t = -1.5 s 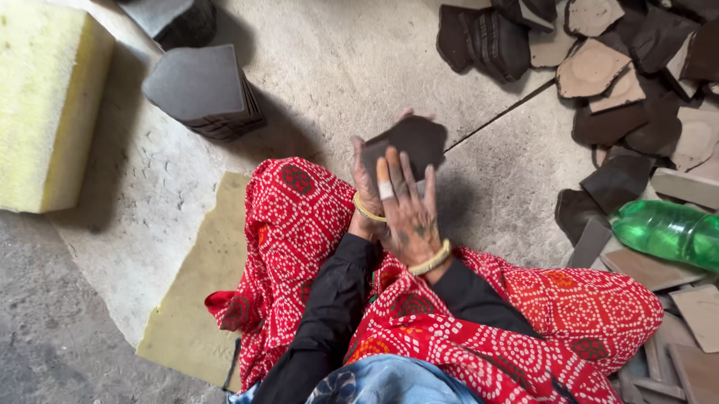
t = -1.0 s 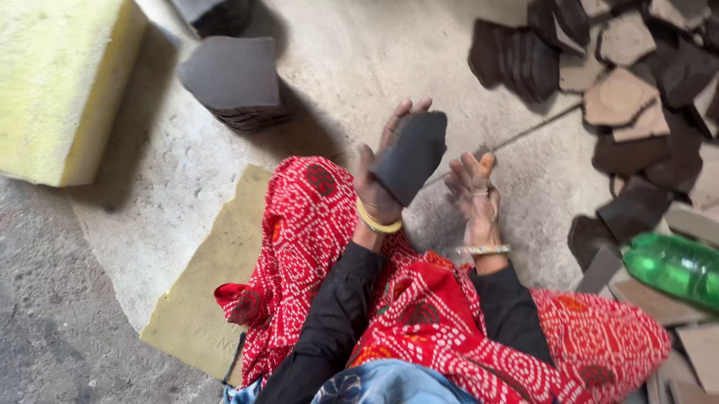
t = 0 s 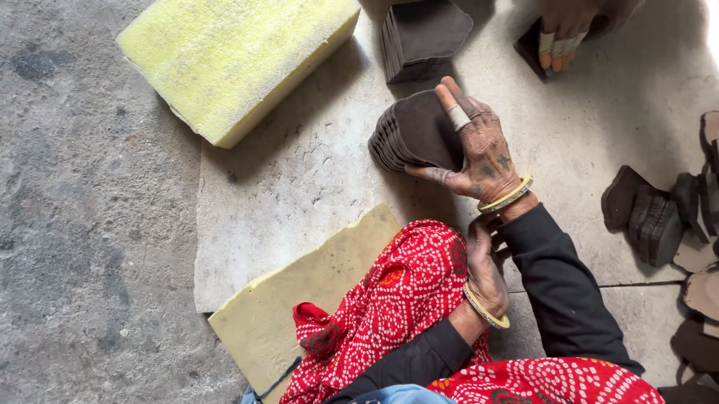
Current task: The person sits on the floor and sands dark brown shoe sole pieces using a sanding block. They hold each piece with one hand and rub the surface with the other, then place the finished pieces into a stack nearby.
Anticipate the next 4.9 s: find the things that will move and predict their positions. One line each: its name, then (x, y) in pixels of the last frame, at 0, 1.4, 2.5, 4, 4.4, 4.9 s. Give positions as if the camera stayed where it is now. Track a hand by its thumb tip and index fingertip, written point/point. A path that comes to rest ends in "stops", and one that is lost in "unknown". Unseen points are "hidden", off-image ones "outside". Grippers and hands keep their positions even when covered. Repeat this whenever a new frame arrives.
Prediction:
dark brown sole piece: (433, 129) (420, 119) stops
dark brown sole piece with tan underside: (704, 293) (704, 293) (599, 293) (544, 260) (535, 261) (543, 265)
flat gray-brown sanding block: hidden (495, 276) (497, 270) (536, 296) (513, 291) (520, 281)
left hand: (474, 224)/(495, 213) (524, 223)/(515, 220) (555, 244)/(576, 252) (507, 276)/(513, 258) (506, 272)/(492, 271) (511, 272)/(505, 275)
right hand: (411, 174)/(441, 86) (479, 288)/(518, 267) (484, 269)/(510, 261) (538, 319)/(536, 310) (512, 322)/(527, 294) (509, 302)/(532, 292)

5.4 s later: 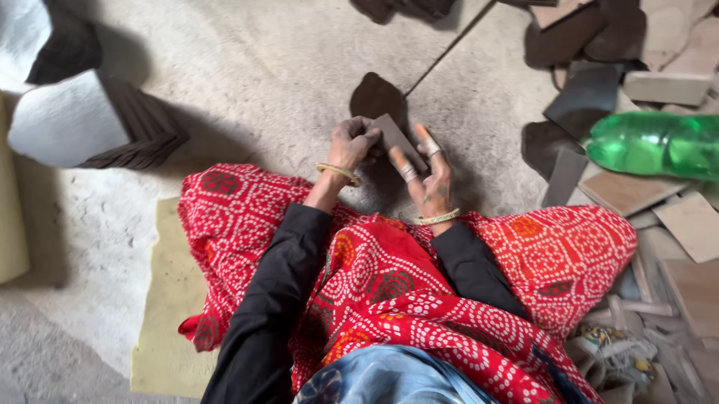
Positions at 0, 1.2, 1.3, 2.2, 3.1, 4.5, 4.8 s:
flat gray-brown sanding block: (398, 143) (383, 139) (380, 126) (380, 114) (391, 144) (398, 103) (402, 114)
left hand: (376, 127)/(378, 130) (364, 159)/(337, 100) (352, 151)/(338, 91) (377, 160)/(342, 98) (364, 158)/(340, 95) (371, 158)/(343, 94) (371, 160)/(343, 95)
right hand: (397, 155)/(419, 128) (377, 150)/(376, 116) (376, 149)/(371, 116) (367, 129)/(368, 97) (387, 153)/(383, 121) (389, 140)/(378, 119) (384, 139)/(400, 113)

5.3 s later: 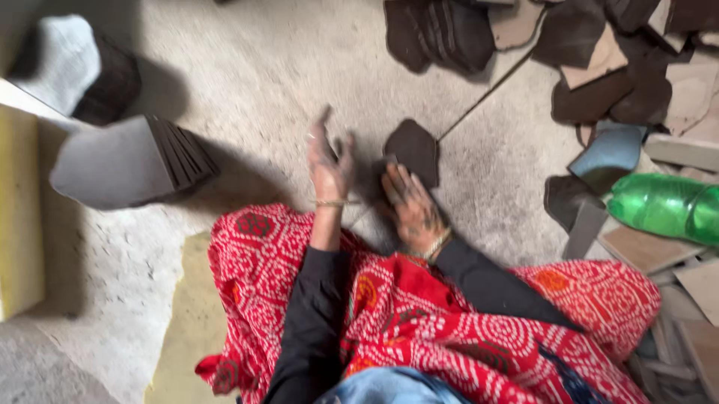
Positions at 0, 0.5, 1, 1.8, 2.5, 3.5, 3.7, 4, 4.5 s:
dark brown sole piece with tan underside: (411, 154) (408, 157) (407, 154) (388, 141) (392, 144) (392, 149) (394, 146) stops
flat gray-brown sanding block: (397, 180) (404, 127) (410, 194) (391, 166) (380, 153) (413, 132) (412, 151) (400, 157) (389, 128)
left hand: (352, 133)/(326, 106) (347, 129)/(326, 105) (370, 146)/(369, 112) (353, 165)/(341, 150) (356, 167)/(353, 155) (377, 175)/(364, 169) (378, 177)/(364, 166) (375, 177)/(362, 164) (333, 114)/(335, 112)
right hand: (388, 199)/(387, 166) (399, 156)/(398, 128) (402, 212)/(405, 182) (395, 184)/(385, 159) (380, 166)/(369, 137) (399, 168)/(398, 142) (396, 159)/(409, 131) (390, 164)/(398, 133) (391, 163)/(382, 132)

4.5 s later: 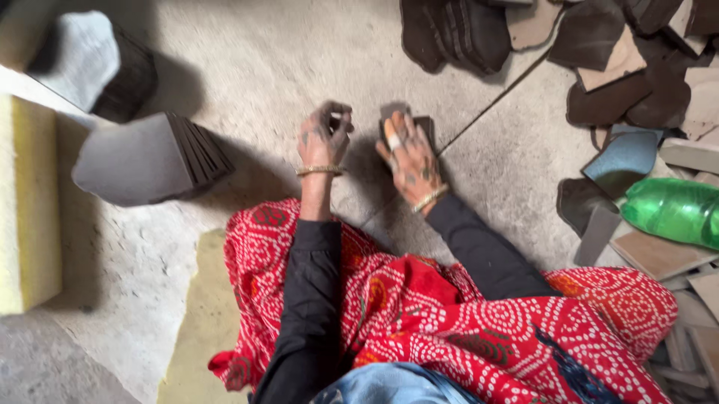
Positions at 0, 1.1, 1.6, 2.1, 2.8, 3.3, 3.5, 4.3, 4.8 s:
flat gray-brown sanding block: (400, 127) (402, 153) (399, 166) (420, 126) (400, 140) (409, 135) (397, 165) (413, 175) (391, 161)
left hand: (345, 112)/(346, 110) (377, 113)/(367, 91) (367, 108)/(349, 93) (308, 84)/(324, 79) (304, 83)/(323, 75) (306, 82)/(327, 75) (297, 84)/(322, 76) (382, 164)/(380, 110) (340, 124)/(336, 97)
right hand: (401, 162)/(393, 131) (397, 165)/(379, 145) (407, 170)/(400, 140) (404, 156)/(409, 132) (393, 165)/(392, 135) (395, 166)/(392, 139) (387, 176)/(393, 144) (404, 205)/(408, 178) (400, 191)/(384, 159)

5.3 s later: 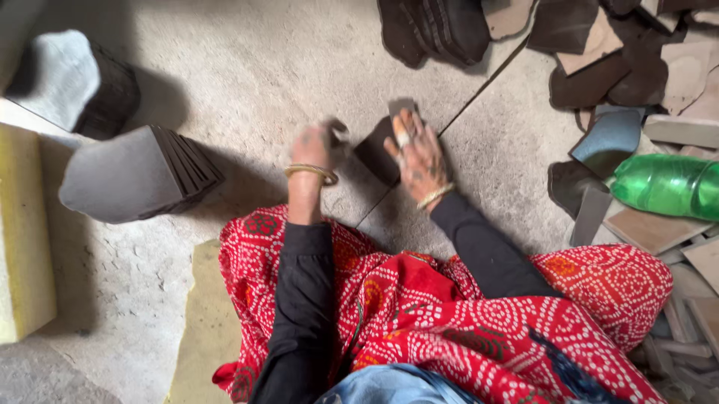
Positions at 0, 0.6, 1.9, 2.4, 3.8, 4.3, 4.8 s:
dark brown sole piece with tan underside: (385, 149) (399, 153) (405, 150) (406, 158) (410, 121) (413, 122) (417, 124)
flat gray-brown sanding block: (407, 122) (415, 133) (412, 157) (414, 181) (412, 118) (410, 146) (405, 151)
left hand: (345, 142)/(343, 130) (365, 177)/(363, 169) (369, 183)/(360, 181) (376, 166)/(416, 112) (354, 113)/(351, 101) (375, 108)/(376, 113) (279, 81)/(318, 87)
right hand: (395, 159)/(393, 129) (404, 170)/(399, 144) (412, 178)/(403, 149) (409, 192)/(407, 165) (403, 139)/(409, 110) (404, 169)/(401, 142) (408, 154)/(410, 126)

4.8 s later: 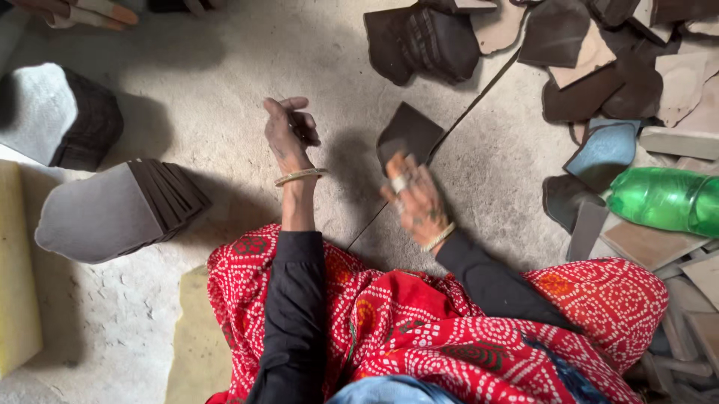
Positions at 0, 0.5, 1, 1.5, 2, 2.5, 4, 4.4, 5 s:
dark brown sole piece with tan underside: (409, 137) (411, 137) (408, 141) (410, 136) (410, 119) (386, 174) (389, 197) (389, 196) (383, 210)
flat gray-brown sanding block: (398, 165) (389, 156) (405, 127) (409, 163) (459, 172) (420, 175) (393, 193) (410, 172) (393, 200)
left hand: (266, 100)/(307, 103) (280, 98)/(311, 102) (278, 99)/(308, 102) (317, 98)/(335, 104) (416, 152)/(385, 94) (378, 188)/(368, 161) (385, 211)/(385, 193) (381, 210)/(390, 184) (387, 219)/(383, 204)
right hand: (401, 167)/(402, 140) (394, 191)/(389, 160) (407, 156)/(393, 128) (401, 178)/(407, 151) (475, 183)/(465, 167) (424, 202)/(428, 176) (404, 220)/(403, 188) (409, 200)/(408, 177) (402, 226)/(400, 200)

